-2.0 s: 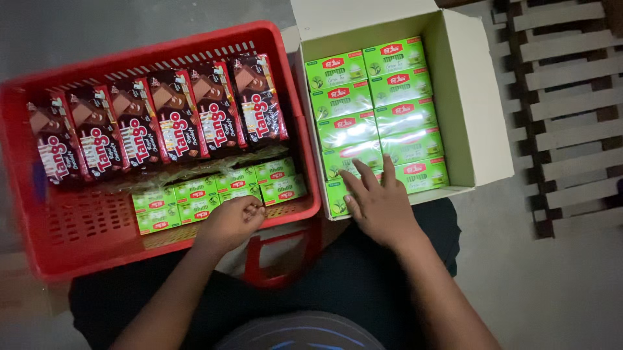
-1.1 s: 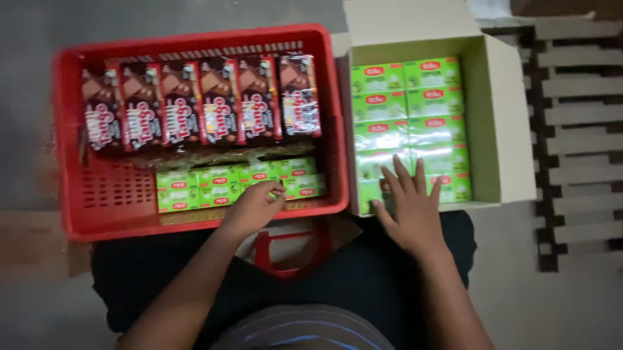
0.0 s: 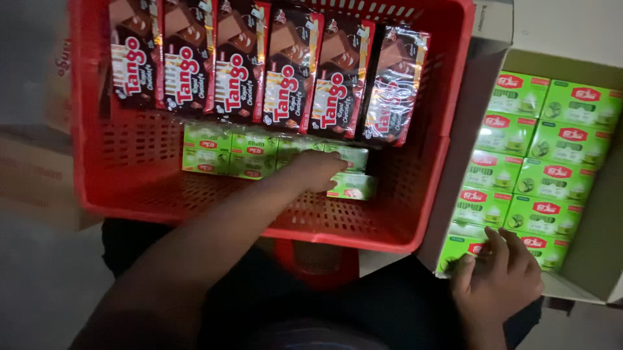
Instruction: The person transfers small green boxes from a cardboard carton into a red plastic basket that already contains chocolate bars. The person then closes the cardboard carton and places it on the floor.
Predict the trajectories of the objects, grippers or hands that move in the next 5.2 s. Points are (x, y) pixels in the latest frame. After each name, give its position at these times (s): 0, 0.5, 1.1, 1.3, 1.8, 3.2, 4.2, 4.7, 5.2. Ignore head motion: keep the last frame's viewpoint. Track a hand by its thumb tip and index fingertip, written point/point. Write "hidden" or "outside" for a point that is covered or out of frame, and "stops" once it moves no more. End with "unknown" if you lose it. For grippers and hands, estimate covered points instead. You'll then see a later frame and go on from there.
small green tea box: (350, 187) (354, 187) (316, 177) (326, 181) (455, 277) (555, 272) (569, 272) stops
left hand: (334, 191)/(348, 172) (330, 200)/(356, 173) (317, 204)/(312, 175) (316, 220)/(302, 167) (438, 333)/(417, 276) (347, 211)/(349, 206) (338, 201)/(344, 197) (262, 208)/(266, 195) (262, 212)/(263, 200)
right hand: (471, 256)/(489, 234) (473, 252)/(486, 229) (477, 250)/(485, 228) (473, 257)/(487, 232) (458, 302)/(470, 260) (542, 299)/(546, 268) (495, 260)/(561, 261) (474, 278)/(529, 276) (381, 253)/(373, 222)

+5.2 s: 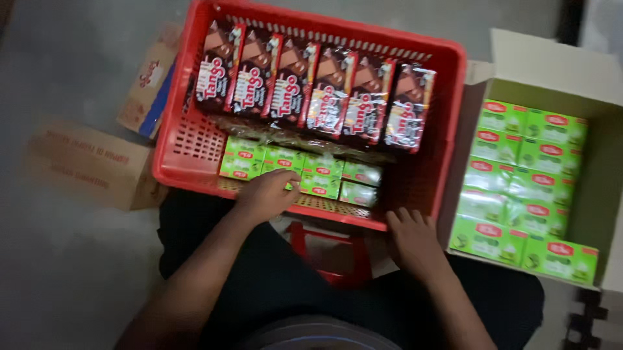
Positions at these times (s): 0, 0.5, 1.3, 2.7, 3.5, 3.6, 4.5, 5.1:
small green tea box: (358, 194) (358, 194) (358, 194) (360, 194) (395, 191) (406, 197) (555, 221) (527, 197)
left hand: (299, 195)/(299, 187) (346, 197)/(346, 190) (329, 215)/(354, 190) (338, 209)/(361, 197) (361, 205)/(366, 184) (377, 220)/(379, 191) (355, 216)/(356, 213) (358, 209)/(352, 210)
right hand: (396, 247)/(389, 219) (398, 246)/(388, 228) (517, 266)/(519, 263) (492, 248)/(488, 230) (495, 245)/(496, 236) (480, 253)/(484, 234) (545, 258)/(603, 232) (548, 235)/(541, 185)

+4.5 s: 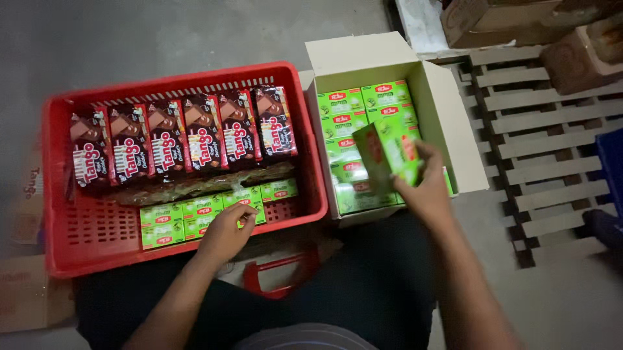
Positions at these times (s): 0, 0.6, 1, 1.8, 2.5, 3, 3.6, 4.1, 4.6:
small green tea box: (387, 156) (366, 147) (354, 170) stops
small green tea box: (278, 190) (278, 190) (278, 190) (278, 190) (278, 190) (278, 190) (278, 190) (281, 196) (253, 182)
left hand: (255, 222)/(257, 219) (258, 215)/(256, 219) (260, 215)/(257, 219) (261, 214)/(257, 218) (259, 216)/(256, 212) (259, 204)/(254, 195) (269, 225)/(277, 192) (283, 215)/(282, 192) (256, 219)/(232, 182)
right hand: (391, 185)/(418, 149) (390, 167)/(371, 135) (353, 185)/(352, 158) (392, 189)/(426, 166) (311, 230)/(313, 197) (316, 225)/(318, 214) (320, 236)/(315, 212) (315, 240)/(310, 212) (319, 238)/(320, 220)

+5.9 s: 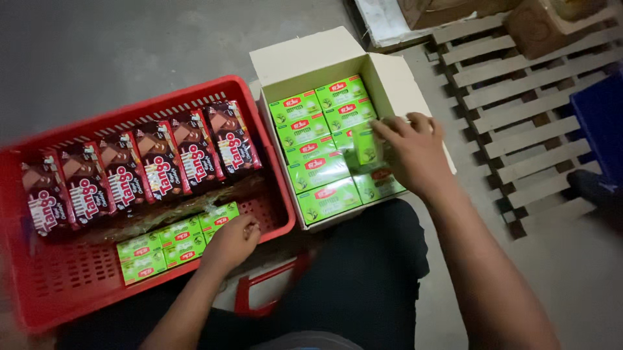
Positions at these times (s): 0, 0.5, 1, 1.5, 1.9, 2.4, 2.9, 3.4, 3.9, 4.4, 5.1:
small green tea box: (219, 215) (219, 215) (219, 215) (219, 215) (219, 215) (219, 215) (219, 215) (219, 215) (219, 215) (221, 219) (186, 224)
left hand: (259, 233)/(257, 231) (259, 233)/(257, 237) (259, 232)/(257, 234) (260, 232)/(255, 236) (250, 233)/(252, 233) (136, 255)/(143, 251) (126, 261)/(129, 253) (210, 237)/(222, 223) (223, 213)/(226, 218) (217, 225)/(220, 225) (190, 251)/(190, 220)
right hand: (389, 160)/(372, 128) (380, 182)/(356, 147) (332, 183)/(341, 154) (326, 184)/(347, 156) (317, 216)/(328, 188) (248, 250)/(256, 237) (283, 246)/(277, 230) (286, 252)/(273, 234) (286, 258)/(273, 240) (288, 258)/(274, 240) (274, 250)/(271, 238)

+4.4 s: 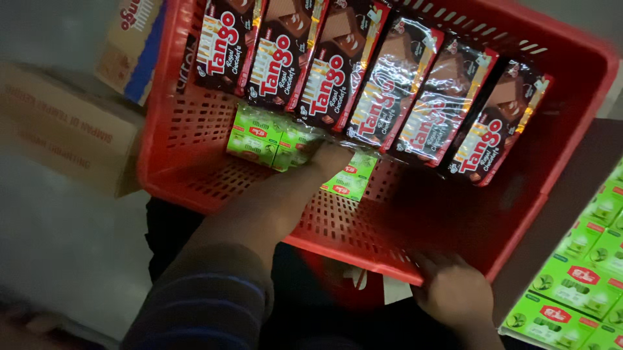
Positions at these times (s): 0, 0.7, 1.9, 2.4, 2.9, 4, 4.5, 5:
small green tea box: (356, 163) (375, 204) outside outside (618, 252) (608, 253) stops
left hand: (344, 161)/(345, 163) (348, 227)/(371, 191) outside (408, 243)/(395, 238) (416, 253)/(400, 251) (415, 254)/(401, 255) (409, 253)/(400, 249) (314, 153)/(319, 158)
right hand: (418, 292)/(412, 256) (417, 280)/(417, 258) outside outside (582, 270)/(616, 232) (597, 311)/outside (536, 348)/(555, 343) (415, 284)/(434, 258)

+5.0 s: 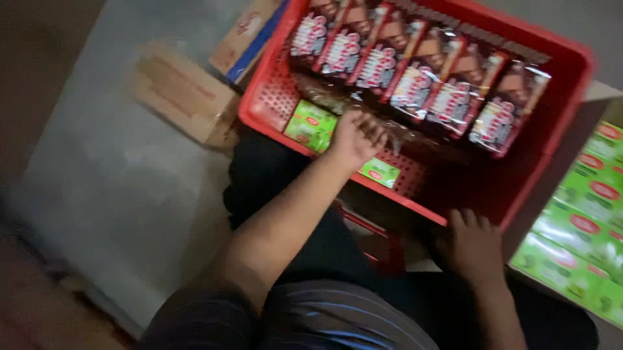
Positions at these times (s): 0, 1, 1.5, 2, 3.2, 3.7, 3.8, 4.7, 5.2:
small green tea box: (380, 172) (380, 172) (382, 181) (391, 159) (498, 251) outside outside outside outside
left hand: (365, 113)/(369, 116) (379, 193)/(389, 170) (362, 190)/(386, 169) (393, 187)/(382, 154) (475, 275)/(502, 243) (477, 253)/(491, 247) (459, 222)/(468, 214) (432, 203)/(428, 206) (424, 201)/(422, 204)
right hand: (436, 243)/(454, 223) (443, 255)/(446, 233) (444, 262)/(446, 241) (447, 245)/(451, 229) (495, 281)/(486, 244) (613, 319)/outside outside outside (612, 252)/outside

